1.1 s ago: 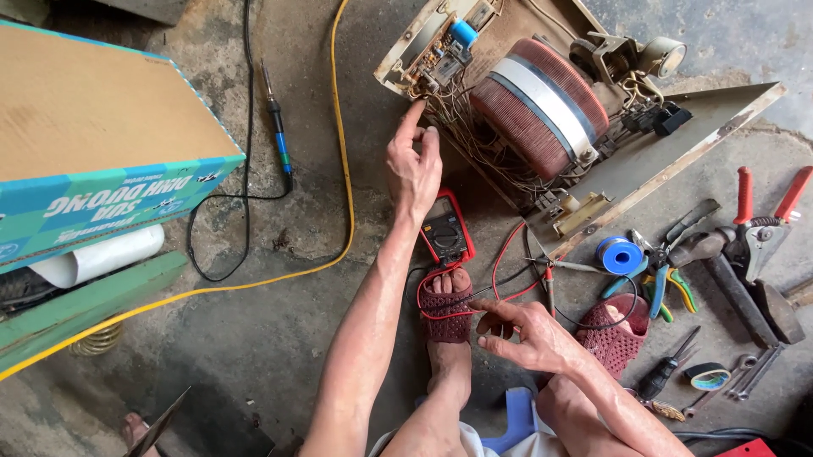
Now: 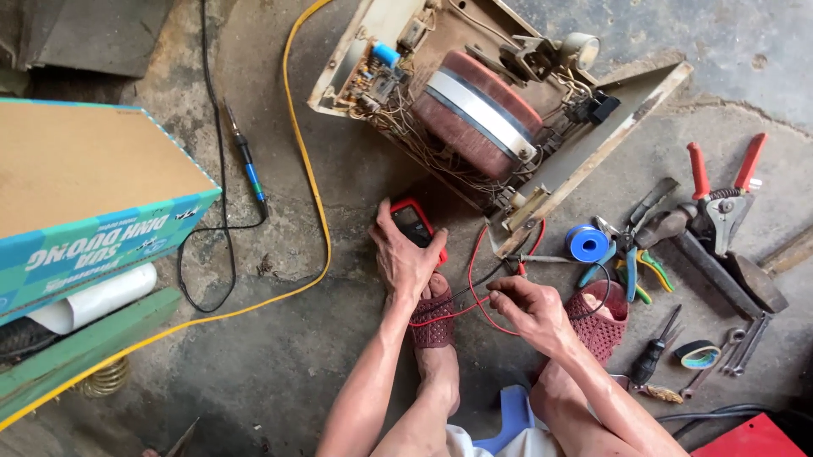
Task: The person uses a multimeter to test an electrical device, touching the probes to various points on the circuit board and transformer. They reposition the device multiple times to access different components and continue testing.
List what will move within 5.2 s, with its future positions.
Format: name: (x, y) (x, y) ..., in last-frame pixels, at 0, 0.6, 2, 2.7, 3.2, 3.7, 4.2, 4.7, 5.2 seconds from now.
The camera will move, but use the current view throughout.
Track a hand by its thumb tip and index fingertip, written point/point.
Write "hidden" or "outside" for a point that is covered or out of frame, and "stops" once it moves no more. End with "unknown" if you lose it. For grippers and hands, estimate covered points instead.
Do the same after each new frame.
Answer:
red and black multimeter: (417, 230) (475, 289) (405, 230) (402, 232) (393, 233) (398, 233) (402, 233) (410, 238) (410, 238)
left hand: (444, 237)/(386, 202) (503, 293)/(456, 243) (425, 219)/(381, 201) (420, 217)/(375, 195) (410, 219)/(367, 196) (416, 221)/(373, 199) (420, 225)/(377, 201) (452, 263)/(438, 244) (514, 286)/(510, 277)
right hand: (494, 296)/(489, 291) (513, 306)/(498, 281) (517, 311)/(503, 297) (528, 350)/(520, 336) (311, 349)/(312, 351) (543, 338)/(548, 340) (524, 329)/(526, 319) (545, 313)/(546, 298) (541, 266)/(544, 251)

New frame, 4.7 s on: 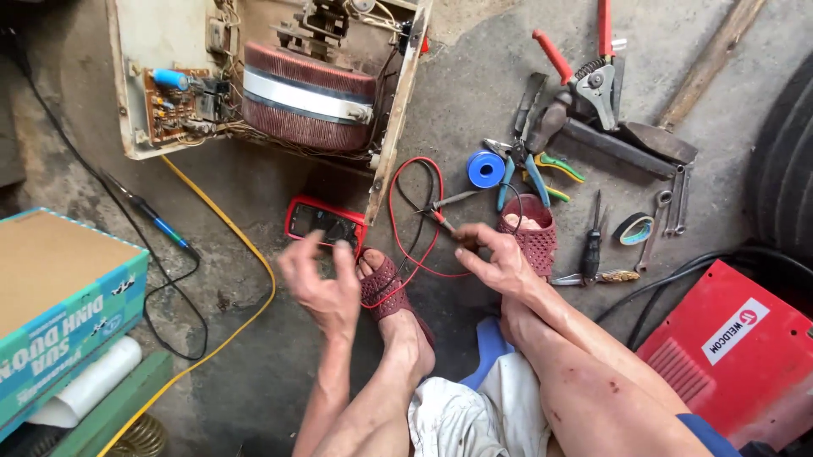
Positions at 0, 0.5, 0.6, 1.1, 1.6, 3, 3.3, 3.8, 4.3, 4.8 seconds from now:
left hand: (341, 243)/(319, 232) (391, 245)/(382, 239) (389, 244)/(381, 239) (380, 229)/(365, 228) (382, 227)/(369, 224) (353, 190)/(356, 177) (364, 206)/(369, 197) (342, 186)/(340, 176) (352, 178)/(351, 170) (361, 173)/(362, 165)
right hand: (458, 252)/(454, 237) (417, 215)/(415, 200) (408, 221)/(396, 187) (409, 186)/(416, 187) (439, 190)/(426, 193) (259, 315)/(254, 289) (350, 302)/(366, 295) (471, 284)/(478, 286) (471, 287)/(478, 288) (463, 284)/(472, 283)

